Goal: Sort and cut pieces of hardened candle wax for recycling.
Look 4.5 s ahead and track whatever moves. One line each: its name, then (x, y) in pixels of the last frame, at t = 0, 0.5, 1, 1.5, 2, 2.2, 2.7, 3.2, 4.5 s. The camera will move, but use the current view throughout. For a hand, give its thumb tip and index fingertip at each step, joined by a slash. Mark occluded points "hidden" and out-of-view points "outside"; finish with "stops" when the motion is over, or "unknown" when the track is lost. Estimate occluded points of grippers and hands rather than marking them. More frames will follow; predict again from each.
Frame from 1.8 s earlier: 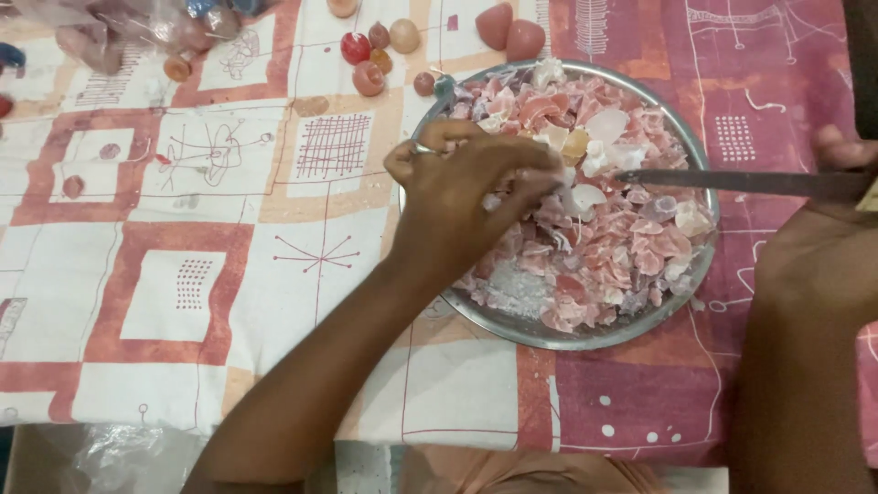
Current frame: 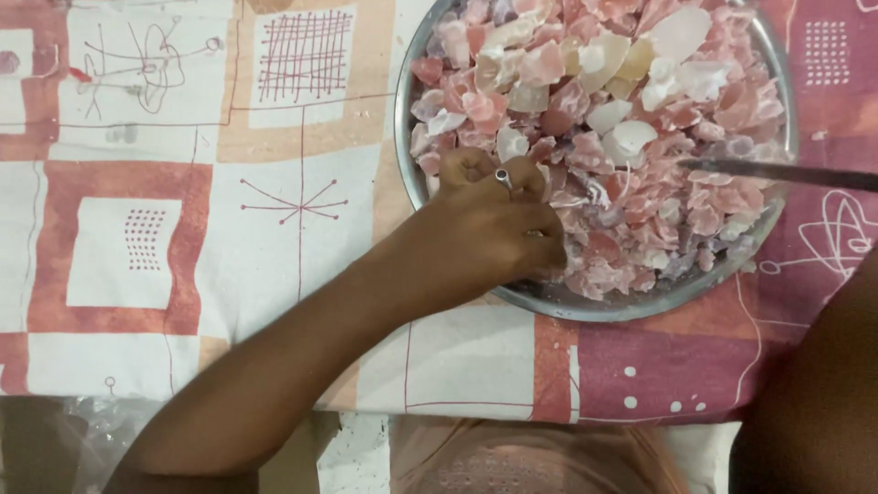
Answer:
long knife with pale worn handle: hidden hidden (712, 254) (708, 205) (684, 207) (702, 196) (776, 295) (870, 238) outside
left hand: (554, 260)/(557, 263) (545, 261)/(550, 239) (548, 261)/(554, 236) (589, 256)/(564, 234) (577, 263)/(564, 242) (588, 265)/(583, 229) (568, 278)/(569, 233) (577, 266)/(575, 257) (672, 101)/(696, 35)

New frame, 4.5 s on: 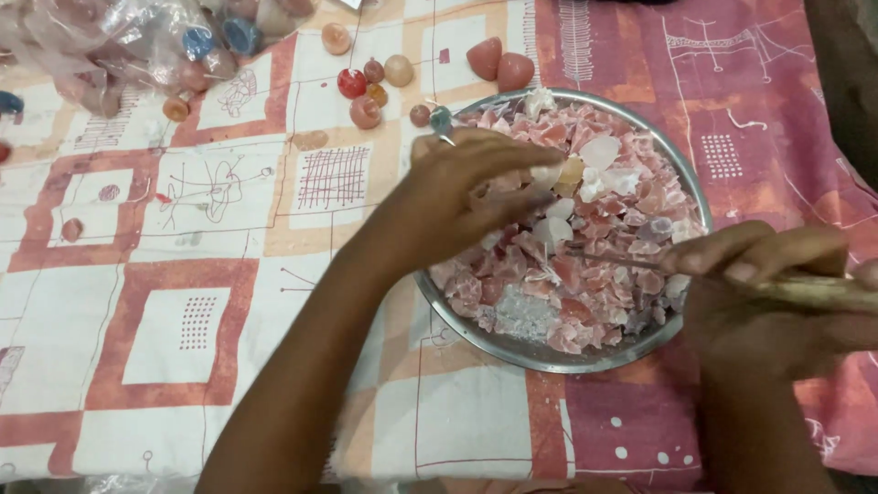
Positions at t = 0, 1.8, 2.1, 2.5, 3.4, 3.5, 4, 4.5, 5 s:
long knife with pale worn handle: (734, 280) hidden (733, 311) (779, 329) (665, 300) (658, 300) (623, 244) (646, 253) (653, 238)
round beige wax candle: (398, 70) (398, 70) (439, 142) (527, 297) (521, 310) (524, 310) hidden hidden hidden
left hand: (541, 196)/(553, 158) (413, 95)/(395, 68) (416, 72)/(406, 43) (518, 306)/(540, 262) (506, 317)/(523, 291) (505, 315)/(524, 289) (548, 315)/(528, 289) (547, 310)/(532, 298) (549, 314)/(529, 298)

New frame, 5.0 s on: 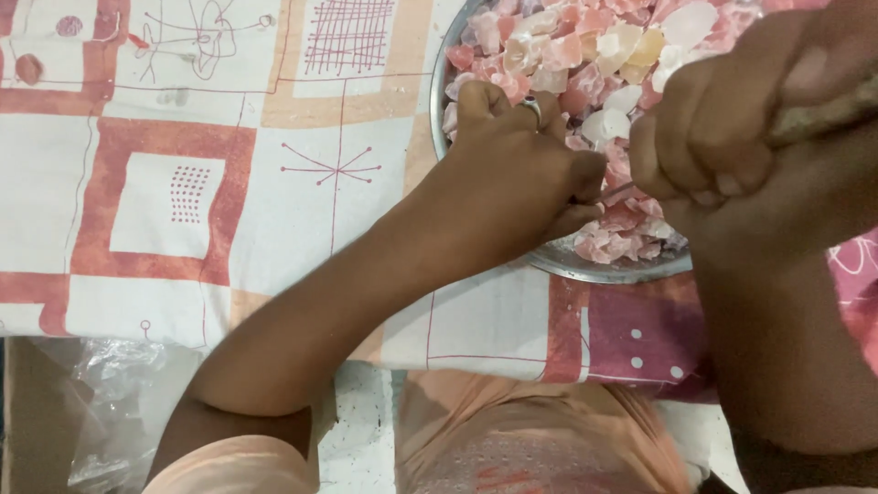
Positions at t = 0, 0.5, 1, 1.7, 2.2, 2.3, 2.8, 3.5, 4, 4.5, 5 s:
long knife with pale worn handle: (755, 137) (728, 152) (741, 122) (719, 103) (679, 157) (719, 145) (698, 150) (687, 116) (673, 164) (692, 180) (711, 203)
left hand: (596, 219)/(575, 199) (604, 215)/(586, 202) (606, 204)/(588, 204) (593, 229)/(599, 191) (525, 253)/(558, 204) (550, 259)/(574, 206) (578, 228)/(573, 211) (573, 231)/(572, 209) (511, 239)/(537, 211) (517, 235)/(526, 217) (515, 246)/(531, 211)
right hand: outside/(780, 102) (870, 65)/(739, 117) outside/(748, 90) (829, 35)/(726, 88) (848, 62)/(777, 106) (853, 63)/(759, 103) outside/(699, 146) (850, 104)/(685, 125) (833, 104)/(729, 131) (862, 112)/(722, 162) (870, 164)/(753, 209)

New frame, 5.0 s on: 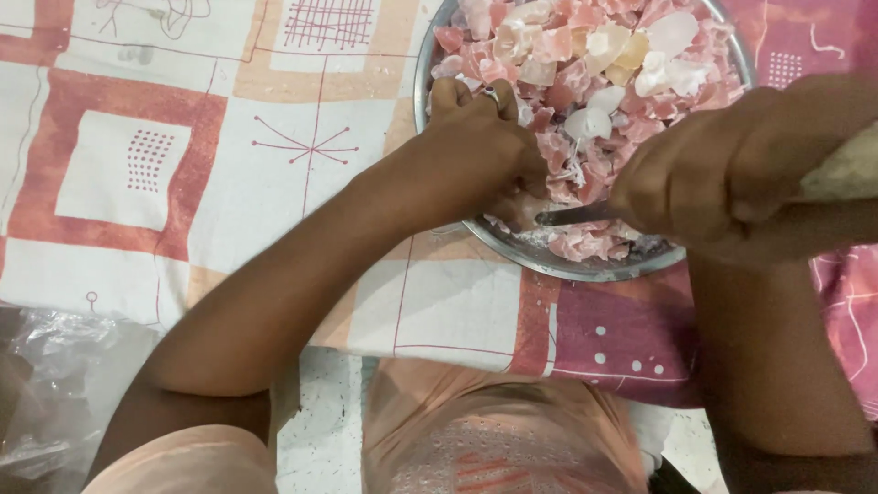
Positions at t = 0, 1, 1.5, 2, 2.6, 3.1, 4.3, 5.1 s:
long knife with pale worn handle: (727, 195) (713, 259) (689, 221) (672, 107) (755, 234) outside (756, 171) (783, 209)
round beige wax candle: (519, 210) (528, 209) (525, 211) (530, 208) (537, 212) outside outside outside
left hand: (518, 230)/(536, 196) (521, 224)/(536, 194) (518, 222)/(532, 194) (523, 215)/(537, 194) (524, 217)/(541, 196) outside outside outside
right hand: outside/(767, 204) outside/(822, 306) outside/(760, 187) (847, 86)/(685, 147) outside/(833, 253) outside outside/(851, 141) outside/(842, 184)

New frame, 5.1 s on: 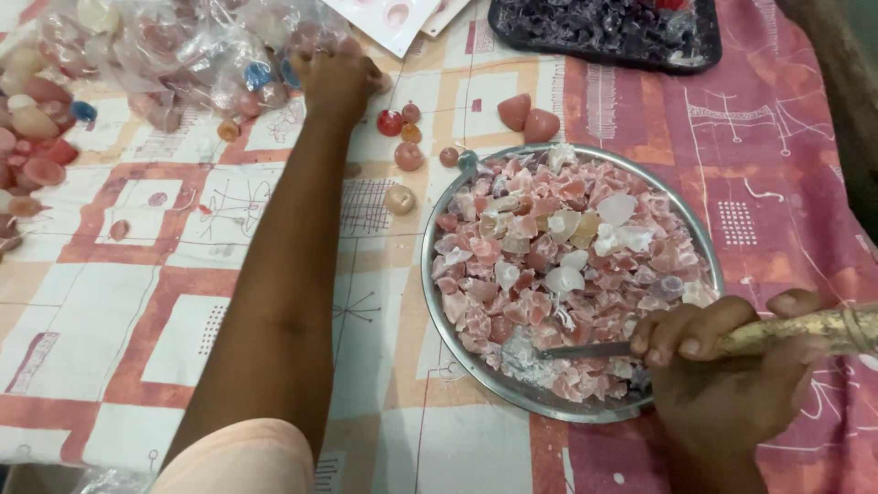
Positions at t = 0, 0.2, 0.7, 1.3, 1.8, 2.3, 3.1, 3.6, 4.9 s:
long knife with pale worn handle: (720, 342) (726, 341) (774, 350) (706, 385) (761, 397) (857, 376) outside (818, 356) (718, 294)
round peach-pink wax candle: (383, 84) (377, 68) (526, 375) (521, 350) (533, 336) (547, 320) (552, 324) (550, 337) hidden
left hand: (378, 89)/(374, 74) (377, 72)/(365, 64) (540, 379)/(532, 367) (524, 368)/(522, 325) (536, 341)/(538, 308) (552, 331)/(554, 289) (567, 346)/(572, 296) (554, 354)/(572, 330) (589, 347)/(562, 338)
right hand: (819, 343)/(760, 319) (853, 349)/(782, 319) (857, 395)/(824, 379) (702, 393)/(704, 364) (807, 437)/(854, 415) outside outside outside/(840, 362) (869, 318)/(689, 305)

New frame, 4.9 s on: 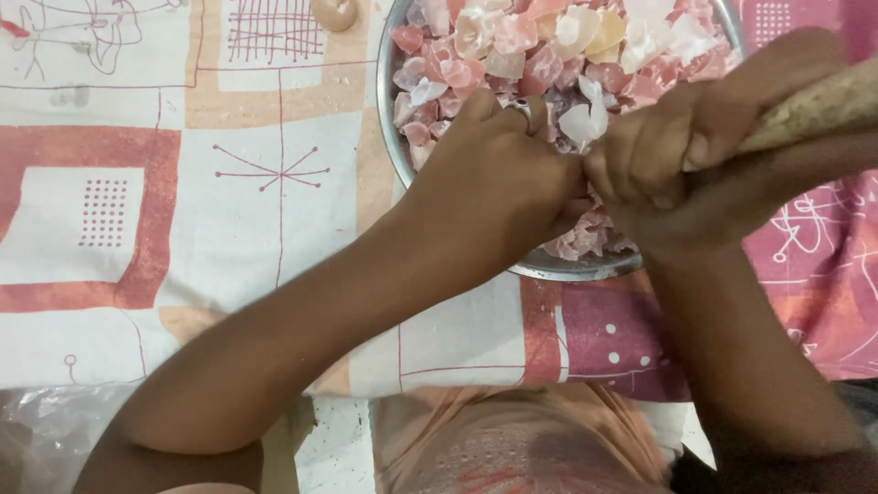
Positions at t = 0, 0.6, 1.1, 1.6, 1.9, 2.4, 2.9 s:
long knife with pale worn handle: (741, 137) (772, 132) (766, 147) (713, 154) (696, 159) (703, 167) (652, 214)
round peach-pink wax candle: hidden hidden hidden hidden (492, 188) (503, 156) (367, 87)
left hand: (582, 216)/(551, 207) (576, 214)/(556, 193) (576, 217)/(546, 206) (500, 221)/(537, 170) (473, 210)/(500, 166) (490, 186)/(502, 120) (360, 133)/(344, 48)
right hand: outside/(706, 153) outside/(755, 93) (842, 127)/(771, 165) outside/(765, 141) (850, 168)/(787, 175) (852, 159)/(779, 192) (833, 216)/(767, 178)

